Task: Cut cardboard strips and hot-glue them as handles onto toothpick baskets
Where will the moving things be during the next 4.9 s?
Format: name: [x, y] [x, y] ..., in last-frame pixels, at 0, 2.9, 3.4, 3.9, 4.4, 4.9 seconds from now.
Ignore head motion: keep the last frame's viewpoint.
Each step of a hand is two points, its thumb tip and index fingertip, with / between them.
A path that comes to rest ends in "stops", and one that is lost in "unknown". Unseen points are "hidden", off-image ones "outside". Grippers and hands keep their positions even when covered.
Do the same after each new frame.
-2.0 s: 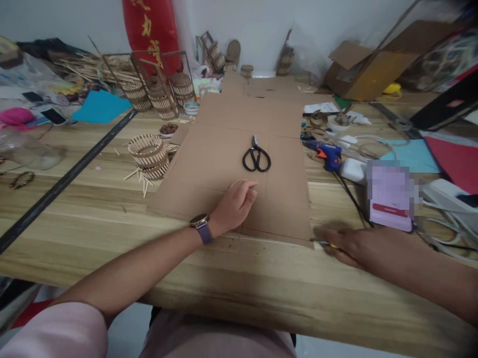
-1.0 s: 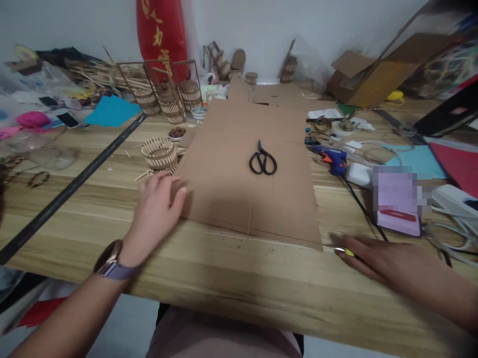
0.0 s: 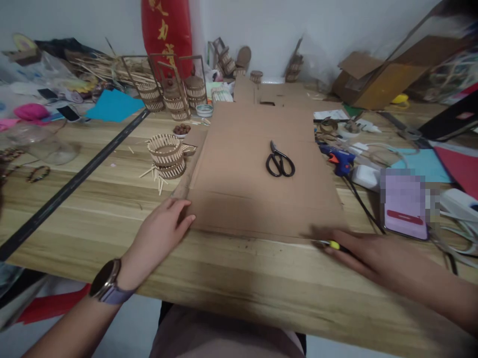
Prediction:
yellow and black utility knife: [338, 247] hidden [351, 238] [290, 234] [243, 228] [242, 229]
left hand: [191, 213]/[190, 206] [243, 213]/[244, 194] [221, 197]/[223, 187] [219, 203]/[221, 191] [225, 205]/[228, 195] [228, 205]/[230, 194]

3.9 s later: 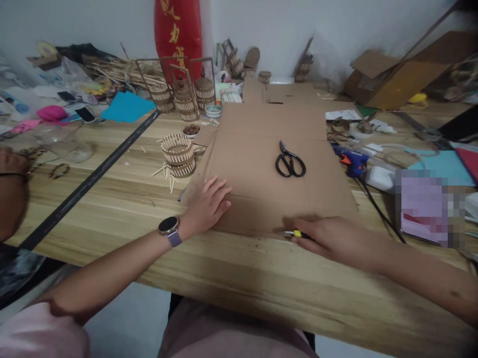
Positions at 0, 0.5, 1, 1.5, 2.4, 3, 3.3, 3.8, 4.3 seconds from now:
yellow and black utility knife: [301, 235] [253, 227] [252, 229] [246, 230] [265, 235] [288, 236] [310, 231] [252, 231] [252, 230]
left hand: [229, 202]/[231, 190] [236, 204]/[238, 195] [238, 204]/[239, 193] [241, 205]/[240, 194] [242, 208]/[241, 194] [241, 207]/[241, 194] [241, 205]/[240, 193] stops
right hand: [294, 235]/[288, 233] [250, 231]/[254, 231] [251, 231]/[255, 234] [260, 228]/[254, 236] [275, 230]/[270, 235] [294, 232]/[285, 236] [301, 231]/[298, 235] [252, 232]/[258, 235] [253, 231]/[259, 234]

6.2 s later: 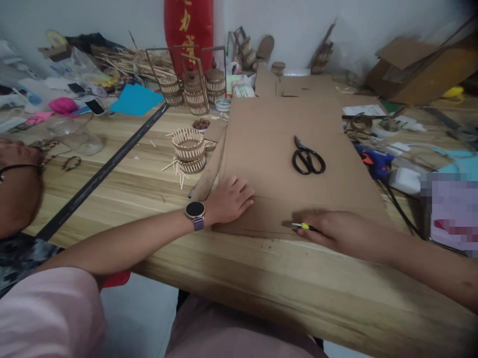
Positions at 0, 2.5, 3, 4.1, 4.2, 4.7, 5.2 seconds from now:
yellow and black utility knife: [308, 228] [237, 228] [241, 230] [246, 228] [247, 228] [243, 228] [254, 232]
left hand: [252, 200]/[248, 195] [257, 206]/[259, 187] stops
right hand: [297, 229]/[293, 233] [250, 225]/[244, 229] [254, 230]/[250, 231] unknown

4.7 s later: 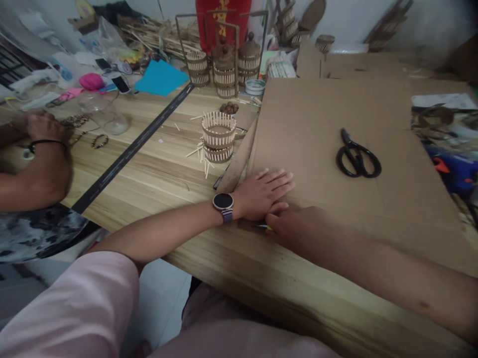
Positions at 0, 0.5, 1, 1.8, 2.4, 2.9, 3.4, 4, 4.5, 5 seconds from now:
yellow and black utility knife: [269, 228] [284, 233] [297, 237] [275, 233] [283, 235] [315, 234] [259, 229] [254, 229] [258, 228] [291, 234]
right hand: [277, 223]/[274, 218] [295, 230]/[291, 236] [301, 234]/[300, 238] [277, 229]/[280, 228] [291, 229]/[289, 231] [304, 230]/[307, 235] [267, 226]/[272, 227] [265, 222]/[268, 227] [272, 225]/[274, 228] [285, 233]/[288, 234]

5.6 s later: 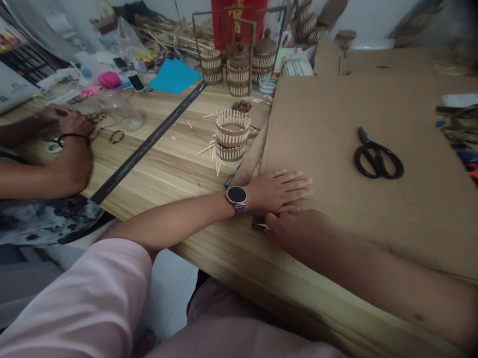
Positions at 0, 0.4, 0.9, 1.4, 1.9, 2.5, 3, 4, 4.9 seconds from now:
large brown cardboard sheet: [356, 164] [356, 164] [356, 164] [358, 165] [361, 170] [352, 170] [347, 175] [341, 174] [341, 174]
yellow and black utility knife: [267, 227] [284, 232] [373, 200] [432, 226] [432, 226] [432, 226] [432, 226] [466, 289] outside
left hand: [295, 209]/[310, 192] [296, 211]/[310, 193] [297, 208]/[306, 192] [269, 211]/[267, 188] [265, 222]/[262, 204] [232, 208]/[242, 188] [223, 219]/[252, 218] [232, 229]/[256, 223] [295, 252]/[298, 232]
right hand: [278, 223]/[279, 226] [294, 229]/[291, 230] [355, 201]/[350, 186] outside outside outside/[466, 255] [453, 301]/[427, 267] [461, 298]/[410, 278] outside

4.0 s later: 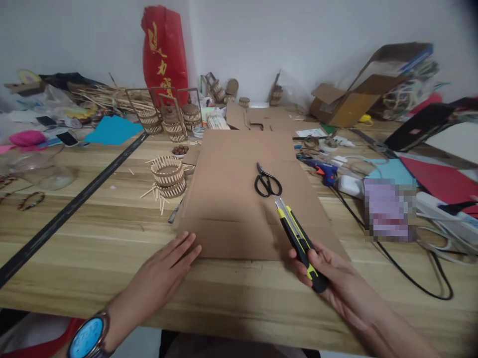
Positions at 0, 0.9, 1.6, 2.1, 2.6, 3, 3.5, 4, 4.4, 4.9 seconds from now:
yellow and black utility knife: [300, 243] [437, 290] [389, 267] [394, 280] [394, 274] [381, 278] [326, 289] [323, 291] [309, 294] [277, 292]
left hand: [182, 263]/[203, 248] [234, 263]/[236, 244] [276, 283]/[294, 251] [280, 265]/[294, 250] [291, 250]/[300, 236] [296, 250]/[299, 232] [285, 214]/[293, 213] [234, 222]/[240, 210] [231, 225]/[237, 213] [230, 221]/[237, 212]
right hand: [304, 250]/[294, 249] [436, 300]/[425, 283] [398, 275]/[378, 253] [409, 293]/[388, 268] [396, 284]/[381, 259] [383, 291]/[369, 266] [331, 306]/[323, 275] [326, 309]/[320, 278] [315, 319]/[311, 283] [289, 319]/[285, 280]

